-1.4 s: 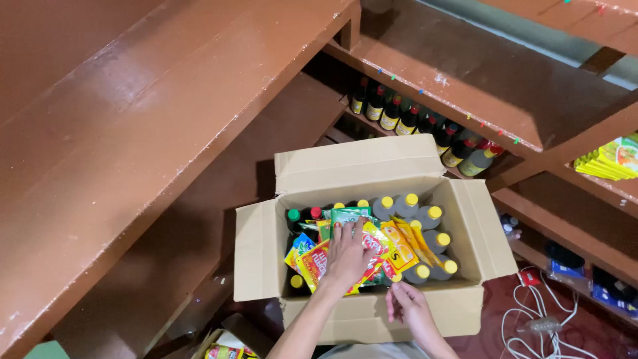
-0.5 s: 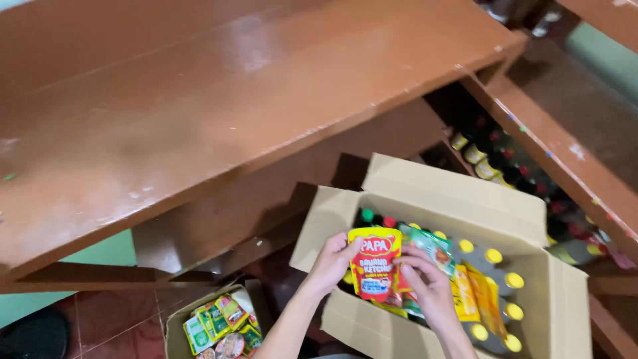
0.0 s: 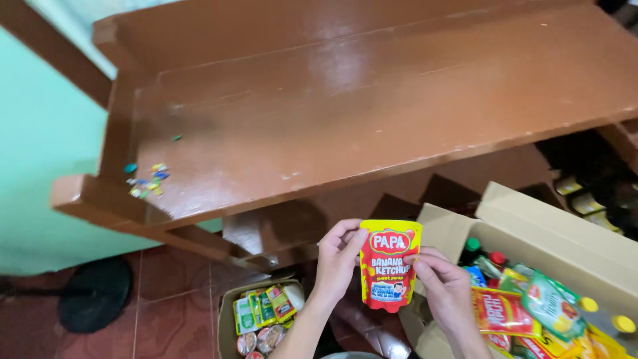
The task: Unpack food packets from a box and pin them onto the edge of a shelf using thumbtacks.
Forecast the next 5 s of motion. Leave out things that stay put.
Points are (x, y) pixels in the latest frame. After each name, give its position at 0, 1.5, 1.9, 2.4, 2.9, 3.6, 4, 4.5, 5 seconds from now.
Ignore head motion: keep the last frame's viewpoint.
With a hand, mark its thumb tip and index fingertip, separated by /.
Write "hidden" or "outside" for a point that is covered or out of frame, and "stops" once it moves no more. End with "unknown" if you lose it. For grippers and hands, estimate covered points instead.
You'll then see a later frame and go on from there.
red and yellow Papa banana ketchup pouch: (389, 265) (278, 249) (250, 229) (249, 219) (252, 219) (249, 221) (245, 226) (239, 217) (235, 214)
left hand: (365, 231)/(368, 226) (252, 235)/(247, 235) (232, 214)/(233, 210) (229, 199)/(235, 197) (233, 200)/(239, 197) (227, 200)/(235, 201) (225, 208)/(231, 206) (220, 209)/(220, 212) (189, 230)/(191, 229)
right hand: (418, 265)/(409, 260) (272, 229)/(273, 225) (233, 208)/(235, 201) (232, 203)/(237, 198) (231, 204)/(238, 201) (229, 202)/(235, 199) (227, 208)/(234, 205) (228, 208)/(242, 205) (166, 176)/(158, 166)

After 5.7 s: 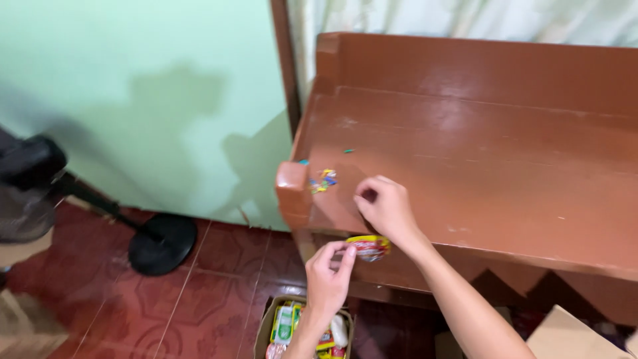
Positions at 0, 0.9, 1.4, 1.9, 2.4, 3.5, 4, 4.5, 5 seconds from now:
green pineapple tidbits pouch: hidden outside outside outside outside (387, 319) (384, 288) (377, 275) (379, 273)
green thumbtack: hidden hidden hidden hidden hidden (395, 289) (391, 264) (383, 250) (381, 251)
left hand: (353, 248)/(350, 247) outside outside outside outside (387, 292)/(388, 284) (383, 268)/(383, 261) (376, 255)/(372, 249) (377, 255)/(371, 249)
right hand: (356, 198)/(359, 193) outside outside outside outside (401, 302)/(401, 293) (395, 273)/(396, 265) (387, 260)/(388, 252) (387, 262)/(387, 254)

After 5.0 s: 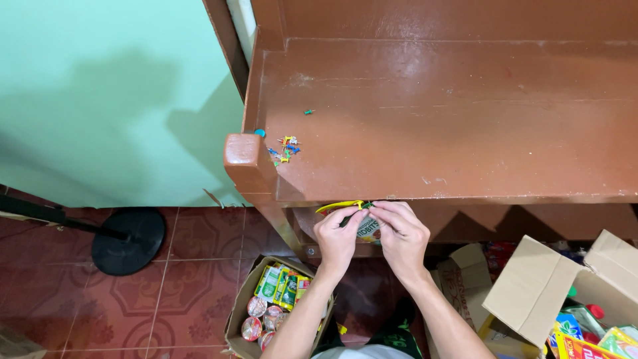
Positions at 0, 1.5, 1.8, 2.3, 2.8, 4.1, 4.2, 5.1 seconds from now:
green pineapple tidbits pouch: (368, 226) (366, 225) (364, 226) (348, 222) (349, 224) (352, 221) (351, 218) (363, 220)
left hand: (363, 210)/(357, 205) (360, 216)/(355, 213) (358, 215)/(354, 212) (358, 216)/(354, 211) (359, 219)/(354, 214) (354, 224)/(332, 216) (344, 227)/(322, 218) (315, 214)/(308, 206)
right hand: (374, 214)/(373, 207) (373, 215)/(373, 211) (369, 215)/(373, 209) (365, 214)/(370, 225) (370, 213)/(367, 224) (371, 206)/(379, 224) (369, 201)/(383, 220) (297, 167)/(292, 154)

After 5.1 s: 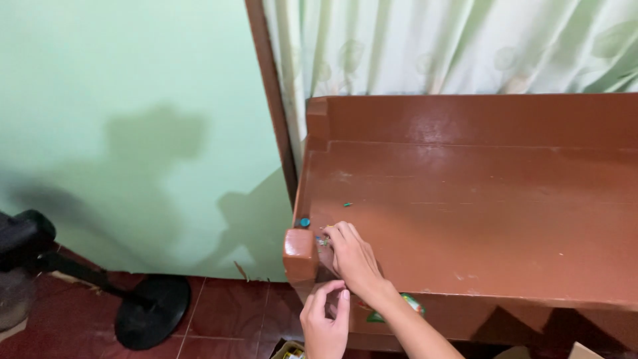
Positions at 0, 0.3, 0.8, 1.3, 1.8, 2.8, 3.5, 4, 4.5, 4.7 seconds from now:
red and yellow Datu Puti packet: outside outside outside outside outside outside outside outside (410, 334) (408, 329)
yellow thumbtack: hidden (407, 264) hidden hidden hidden hidden outside (430, 354) (406, 309) (403, 301)
left hand: (345, 292)/(340, 284) (399, 302)/(397, 296) outside outside outside outside outside (424, 357)/(422, 351) (399, 313)/(398, 309) (395, 306)/(394, 299)
right hand: (331, 244)/(328, 232) (407, 262)/(400, 257) outside outside outside outside outside outside/(433, 352) (405, 316)/(410, 307) (403, 307)/(407, 298)

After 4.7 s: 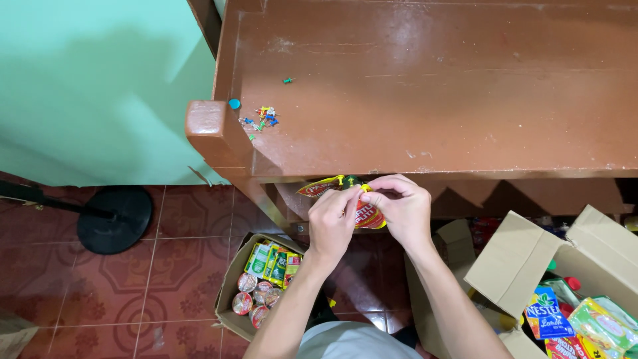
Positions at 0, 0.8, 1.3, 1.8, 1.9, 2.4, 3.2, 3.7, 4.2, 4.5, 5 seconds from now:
red and yellow Datu Puti packet: (369, 212) (390, 210) (389, 202) (388, 202) (388, 203) (385, 203) stops
yellow Star margarine twin pack: outside outside outside outside outside outside outside outside outside outside (597, 358)
yellow thumbtack: (365, 187) (392, 189) (390, 180) (390, 182) (390, 183) (390, 184) (390, 188) (402, 188) hidden hidden hidden
left hand: (357, 194)/(356, 186) (385, 195)/(384, 189) (383, 185)/(382, 178) (382, 186)/(381, 180) (382, 187)/(381, 181) (382, 188)/(380, 181) (379, 192)/(362, 185) (404, 244)/(399, 228) (566, 330)/(572, 317) outside outside/(603, 335)
right hand: (365, 195)/(370, 186) (391, 197)/(396, 189) (390, 186)/(395, 179) (391, 189)/(394, 182) (390, 190)/(394, 182) (390, 191)/(396, 184) (389, 196)/(399, 187) (435, 238)/(440, 232) (575, 340)/(576, 336) outside outside

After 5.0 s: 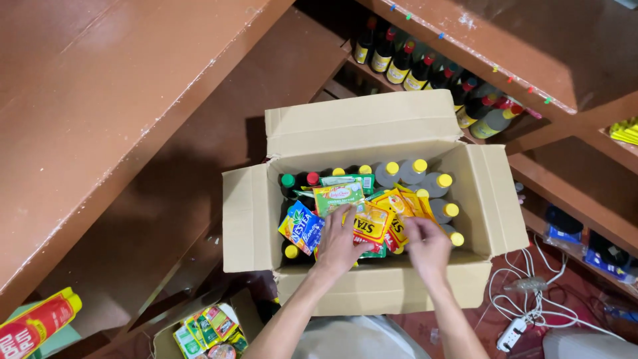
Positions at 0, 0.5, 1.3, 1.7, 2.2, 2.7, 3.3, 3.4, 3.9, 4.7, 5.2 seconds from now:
yellow Star margarine twin pack: (371, 226) (404, 197) (279, 321) (175, 349) outside outside outside outside outside outside outside
left hand: (371, 246)/(357, 208) (360, 231)/(365, 237) (254, 313)/(260, 257) (132, 350)/(141, 333) outside outside outside outside outside (164, 347)/(133, 356) (144, 354)/outside
right hand: (408, 222)/(408, 220) (428, 210)/(442, 187) (288, 266)/(280, 252) (170, 321)/(165, 319) outside outside outside outside (109, 354)/(100, 348) outside outside

